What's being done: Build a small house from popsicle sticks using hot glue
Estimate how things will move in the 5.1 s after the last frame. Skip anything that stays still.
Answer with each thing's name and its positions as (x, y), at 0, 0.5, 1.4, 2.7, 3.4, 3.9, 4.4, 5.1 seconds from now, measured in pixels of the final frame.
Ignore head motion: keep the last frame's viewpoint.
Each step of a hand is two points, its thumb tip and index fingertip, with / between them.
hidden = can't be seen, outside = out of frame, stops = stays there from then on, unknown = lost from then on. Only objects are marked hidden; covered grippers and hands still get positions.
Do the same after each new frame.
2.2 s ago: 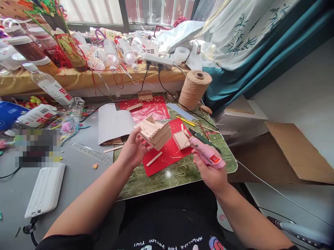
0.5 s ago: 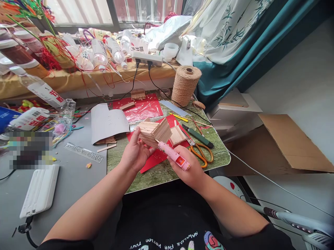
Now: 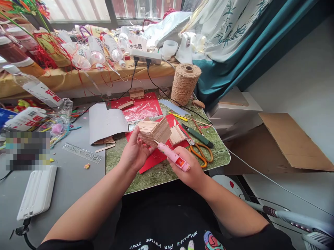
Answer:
popsicle stick house frame: (154, 131) (154, 131) (155, 133) (154, 133) (148, 130) (142, 129) (145, 132) (145, 132)
pink hot glue gun: (174, 157) (174, 156) (175, 157) (175, 156) (188, 146) (219, 126) (216, 131) (217, 133)
left hand: (140, 126)/(148, 125) (139, 126)/(148, 126) (142, 128)/(148, 128) (141, 127)/(148, 127) (136, 126)/(140, 126) (133, 127)/(134, 125) (133, 127)/(140, 125) (131, 125)/(143, 124)
right hand: (170, 160)/(171, 160) (171, 159)/(171, 160) (171, 160)/(170, 158) (173, 160)/(174, 161) (181, 149)/(179, 142) (215, 130)/(216, 129) (212, 137)/(215, 135) (221, 146)/(233, 138)

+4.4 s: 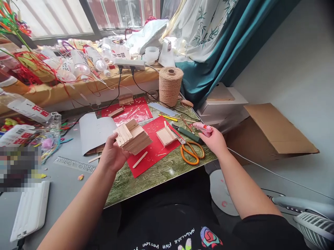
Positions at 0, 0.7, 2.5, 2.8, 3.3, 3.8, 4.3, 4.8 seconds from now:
popsicle stick house frame: (133, 137) (133, 137) (114, 128) (125, 131) (116, 130) (129, 136) (127, 136) (127, 138)
left hand: (119, 133)/(128, 130) (117, 132)/(130, 129) (94, 133)/(108, 132) (111, 133)/(116, 130) (123, 146)/(96, 129) (131, 154)/(114, 133) (130, 151)/(112, 133) (125, 153)/(109, 130)
right hand: (200, 134)/(203, 132) (208, 142)/(218, 133) (199, 135)/(199, 130) (171, 144)/(168, 143) (147, 143)/(145, 131) (132, 149)/(131, 148) (134, 147)/(135, 144) (135, 147)/(143, 129)

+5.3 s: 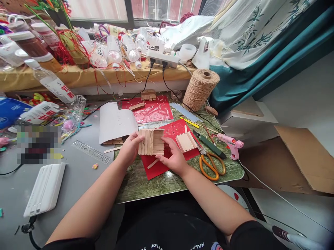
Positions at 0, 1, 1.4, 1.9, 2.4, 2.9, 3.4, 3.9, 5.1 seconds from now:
popsicle stick house frame: (151, 142) (155, 138) (160, 137) (159, 135) (160, 135) (151, 142) (157, 138) (161, 139) (162, 139)
left hand: (144, 137)/(142, 137) (144, 139)/(145, 137) (150, 150)/(151, 133) (151, 148)/(151, 132) (152, 149)/(149, 129) (144, 146)/(145, 129) (152, 157)/(145, 151) (153, 155)/(150, 153) (154, 154)/(151, 152)
right hand: (156, 157)/(160, 138) (158, 150)/(155, 146) (164, 144)/(161, 141) (164, 143)/(161, 139) (163, 146)/(161, 143) (155, 164)/(152, 155) (171, 149)/(174, 137) (170, 148)/(169, 137) (168, 148)/(164, 143)

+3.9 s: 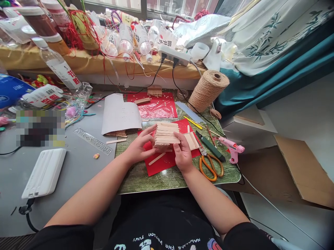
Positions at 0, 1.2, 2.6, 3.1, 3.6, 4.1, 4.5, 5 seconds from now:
left hand: (157, 150)/(154, 148) (158, 150)/(155, 147) (157, 148)/(155, 142) (157, 148)/(155, 144) (157, 147)/(158, 141) (157, 146)/(159, 141) (160, 152)/(165, 140) (159, 152)/(161, 142)
right hand: (175, 145)/(174, 134) (173, 145)/(170, 140) (171, 146)/(168, 142) (172, 146)/(168, 141) (173, 145)/(169, 139) (173, 145)/(170, 139) (181, 141)/(178, 137) (181, 141)/(179, 139)

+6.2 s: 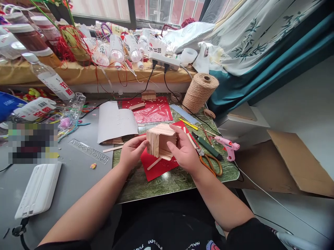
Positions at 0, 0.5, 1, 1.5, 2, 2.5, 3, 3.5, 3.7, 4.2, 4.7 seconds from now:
popsicle stick house frame: (161, 141) (159, 143) (161, 141) (160, 140) (162, 136) (162, 140) (165, 145) (167, 147) stops
left hand: (148, 142)/(149, 138) (153, 144)/(151, 135) (151, 141)/(152, 138) (149, 140)/(151, 136) (150, 138)/(148, 135) (152, 141)/(149, 133) (149, 147)/(150, 133) (154, 153)/(162, 147) (156, 156)/(163, 148) (156, 155)/(165, 148) (156, 155)/(166, 148)
right hand: (168, 143)/(170, 126) (168, 144)/(171, 126) (167, 153)/(166, 131) (170, 157)/(177, 137) (172, 151)/(175, 136) (174, 151)/(179, 134) (169, 161)/(178, 136) (168, 153)/(177, 137) (166, 153)/(175, 138) stops

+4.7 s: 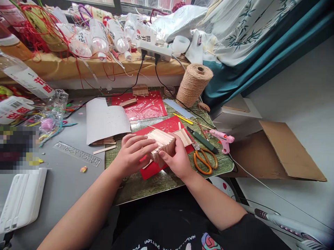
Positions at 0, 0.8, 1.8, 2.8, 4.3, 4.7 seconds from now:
popsicle stick house frame: (160, 146) (160, 146) (157, 139) (159, 140) (161, 143) (161, 144)
right hand: (159, 153)/(169, 134) (160, 153)/(168, 134) (165, 152)/(164, 143) (170, 154)/(166, 152) (171, 151)/(169, 152) (172, 138)/(171, 141)

